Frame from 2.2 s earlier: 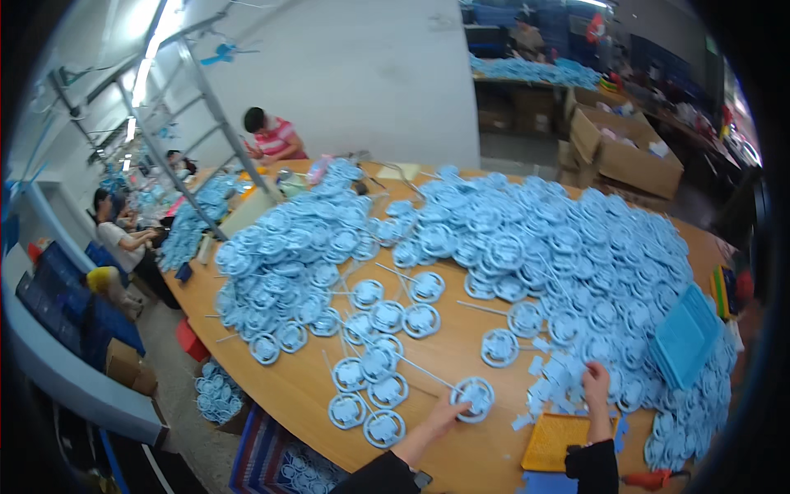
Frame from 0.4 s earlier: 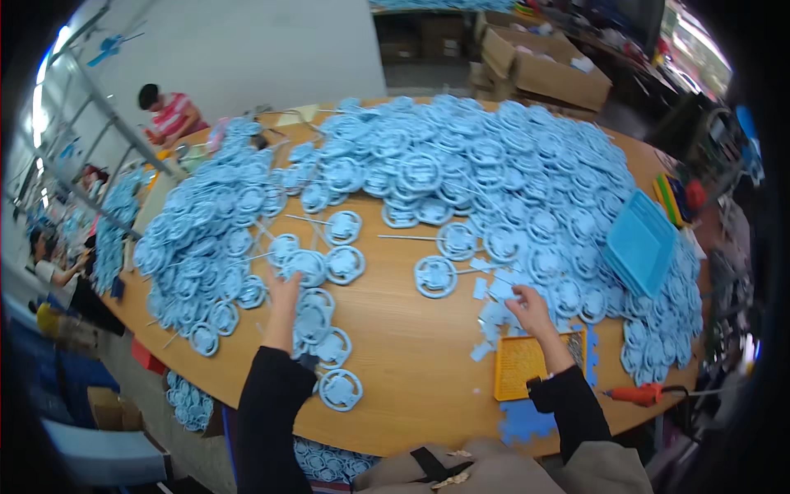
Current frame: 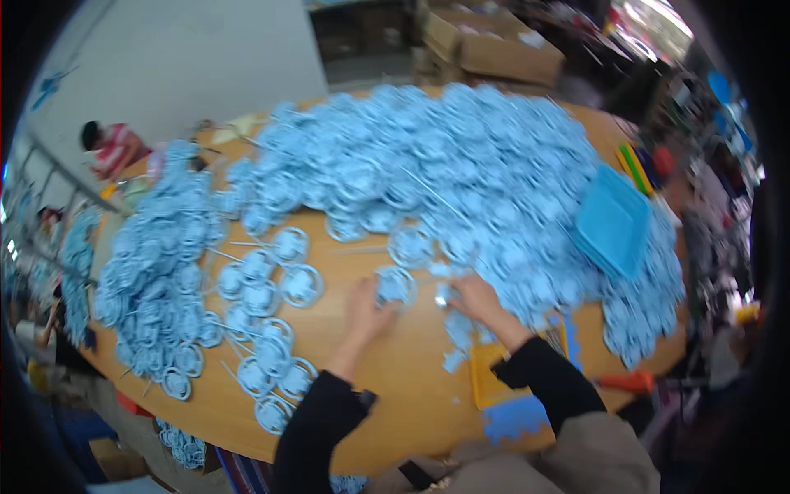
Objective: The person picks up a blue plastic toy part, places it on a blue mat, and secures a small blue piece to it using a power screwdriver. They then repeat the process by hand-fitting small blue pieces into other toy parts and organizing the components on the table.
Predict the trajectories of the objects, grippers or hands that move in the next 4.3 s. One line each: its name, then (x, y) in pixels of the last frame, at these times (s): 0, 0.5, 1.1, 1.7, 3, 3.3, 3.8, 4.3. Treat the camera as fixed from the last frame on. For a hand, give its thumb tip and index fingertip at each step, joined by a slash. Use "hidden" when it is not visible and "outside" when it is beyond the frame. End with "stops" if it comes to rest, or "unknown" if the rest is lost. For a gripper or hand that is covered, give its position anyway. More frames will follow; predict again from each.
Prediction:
blue toy steering wheel: (394, 287) (361, 356) (382, 396) (403, 362) (273, 282) stops
blue toy steering wheel: (458, 245) (458, 245) (458, 245) (458, 245) (476, 247) (431, 321) (400, 354) (412, 331)
small blue plastic cover: (443, 294) (459, 295) (401, 348) (412, 343) hidden hidden hidden hidden
small blue plastic cover: hidden hidden hidden hidden hidden hidden (466, 289) (418, 330)
left hand: (393, 301)/(379, 278) (386, 340)/(358, 313) (392, 345)/(398, 330) (409, 358)/(398, 333) (317, 311)/(293, 291) (410, 339)/(390, 313) (392, 356)/(396, 345) (416, 347)/(408, 327)
right hand: (453, 303)/(458, 289) (462, 298)/(465, 287) (410, 358)/(406, 354) (424, 347)/(419, 328) (474, 266)/(476, 242) (452, 320)/(450, 317) (476, 304)/(477, 295) (431, 330)/(433, 323)

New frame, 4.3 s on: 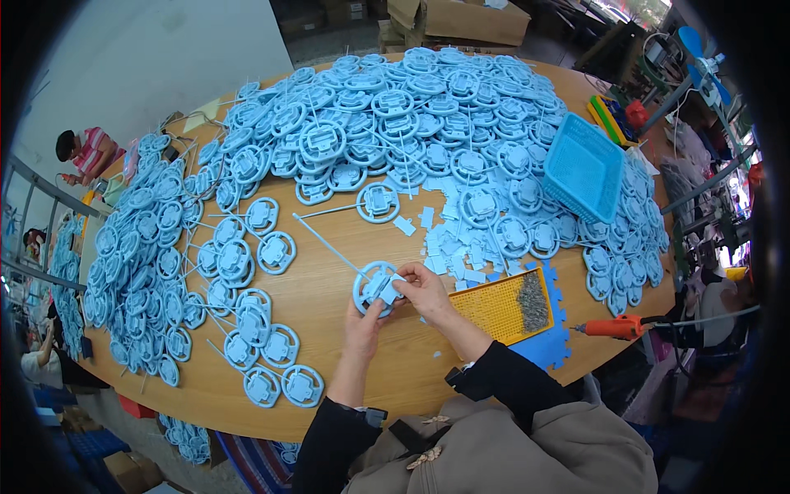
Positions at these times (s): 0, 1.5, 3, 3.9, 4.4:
blue toy steering wheel: (378, 288) (331, 287) (233, 255) stops
blue toy steering wheel: (378, 201) (378, 201) (378, 201) (380, 311) (377, 330)
small blue plastic cover: (390, 290) (338, 295) (246, 251) stops
small blue plastic cover: hidden hidden hidden (408, 295) (393, 330)
left hand: (381, 302)/(370, 283) (333, 296)/(326, 282) (277, 254)/(280, 257) (384, 305)/(366, 293) (385, 331)/(369, 318)
right hand: (393, 283)/(394, 275) (337, 278)/(345, 282) (403, 226)/(408, 211) (408, 297)/(406, 292) (399, 322)/(398, 322)

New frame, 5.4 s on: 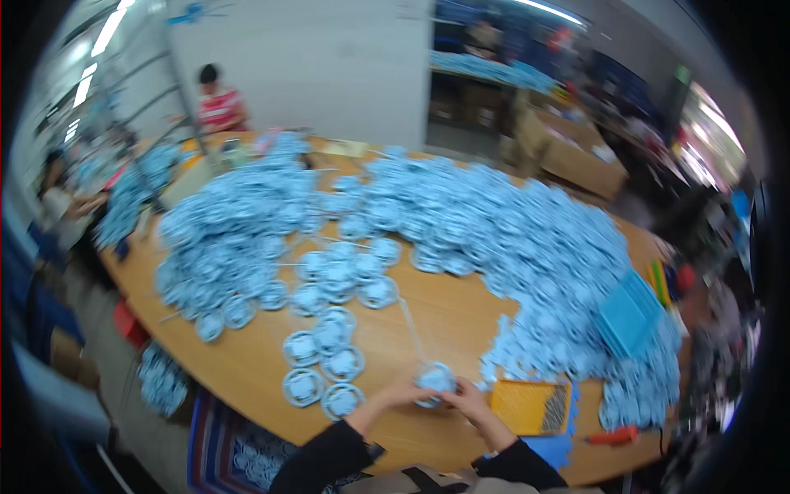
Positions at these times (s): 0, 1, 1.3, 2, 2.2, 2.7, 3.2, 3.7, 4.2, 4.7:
blue toy steering wheel: (434, 384) (346, 303) stops
blue toy steering wheel: hidden (444, 361) (357, 331) (410, 315) stops
blue toy steering wheel: hidden (543, 287) (543, 287) (543, 287) (543, 287) (542, 285) (533, 313) (526, 308) (381, 337) (375, 339)
left hand: (430, 388)/(420, 359) (436, 361)/(436, 350) (346, 325)/(353, 323) (402, 362)/(400, 358) (432, 379)/(430, 373) (445, 378)/(444, 374) (449, 372)/(449, 367) (355, 409)/(329, 382) (339, 403)/(317, 378) (333, 399)/(304, 374)
right hand: (444, 391)/(447, 381) (448, 369)/(453, 343) (531, 351)/(545, 334) (564, 362)/(579, 346) (535, 348)/(556, 334) (531, 299)/(541, 285) (548, 308)/(556, 299) (522, 315)/(534, 300) (395, 342)/(407, 331) (483, 404)/(496, 377)

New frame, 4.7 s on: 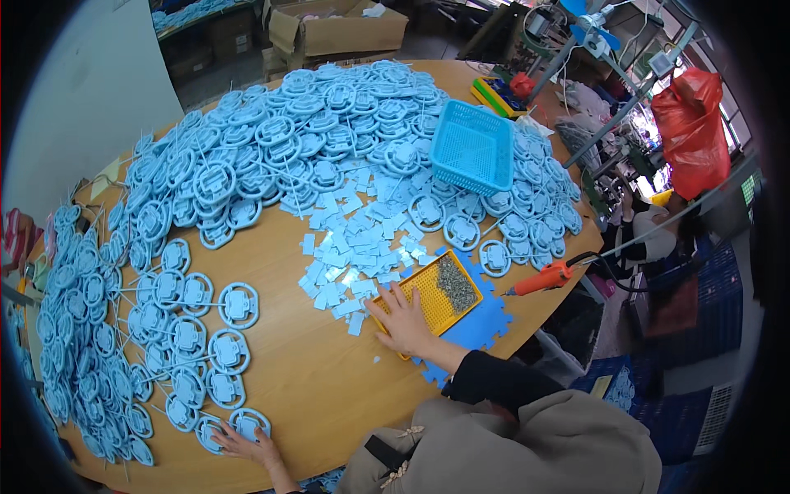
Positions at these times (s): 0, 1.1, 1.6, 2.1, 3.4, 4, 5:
grey cable: hidden hidden hidden hidden (113, 203) (108, 231) (81, 278)
left hand: (256, 425)/(219, 423) (255, 420)/(219, 422) (205, 239)/(176, 227) (210, 177)/(185, 178) (136, 254)/(124, 243) (101, 296)/(100, 296) (132, 239)/(117, 225)
right hand: (379, 332)/(369, 300) (435, 249)/(442, 242) (319, 176)/(318, 156) (262, 139)/(260, 113) (161, 192)/(148, 167) (188, 219)/(178, 192) (216, 187)/(199, 166)

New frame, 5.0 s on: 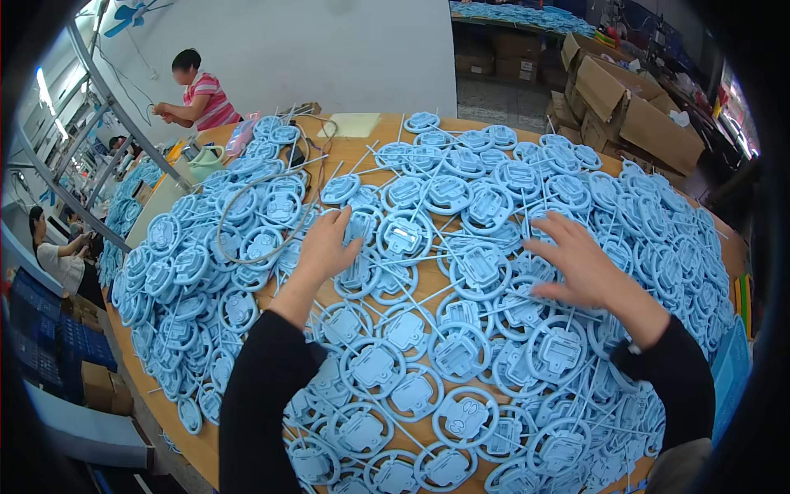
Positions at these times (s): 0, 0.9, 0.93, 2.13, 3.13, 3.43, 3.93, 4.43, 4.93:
blue toy steering wheel: hidden (576, 354) (586, 366) outside outside outside outside (286, 488) outside
small blue plastic cover: hidden hidden hidden hidden outside outside outside (286, 488) outside
left hand: (354, 242)/(341, 207) (555, 339)/(554, 317) (557, 351)/(561, 325) outside outside outside outside (273, 475)/(270, 461) outside/(502, 486)
right hand: (536, 294)/(530, 245) (639, 383)/(644, 353) (647, 400)/(655, 371) (623, 438)/(624, 432) outside outside outside (591, 486)/(599, 473) (570, 458)/(580, 445)

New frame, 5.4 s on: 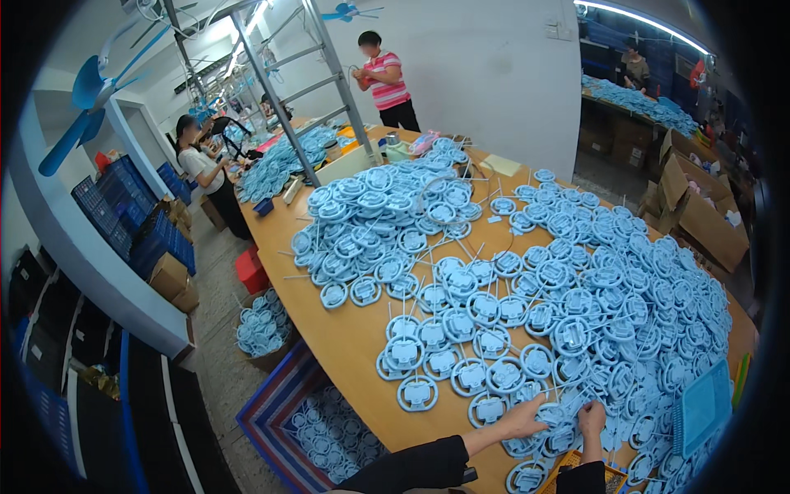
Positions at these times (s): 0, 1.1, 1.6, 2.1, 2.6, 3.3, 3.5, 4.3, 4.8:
blue toy steering wheel: (554, 419) (531, 400) (526, 418) (459, 352) (398, 357) stops
small blue plastic cover: (585, 406) (526, 420) (526, 424) (457, 352) hidden hidden hidden hidden hidden
left hand: (544, 425)/(541, 405) (528, 414)/(523, 391) (518, 429)/(516, 407) (458, 355)/(450, 348) (465, 390)/(464, 382) outside outside outside outside
right hand: (582, 413)/(587, 411) (537, 414)/(538, 419) (535, 424)/(535, 416) (494, 422)/(499, 410) (503, 436)/(503, 424) unknown

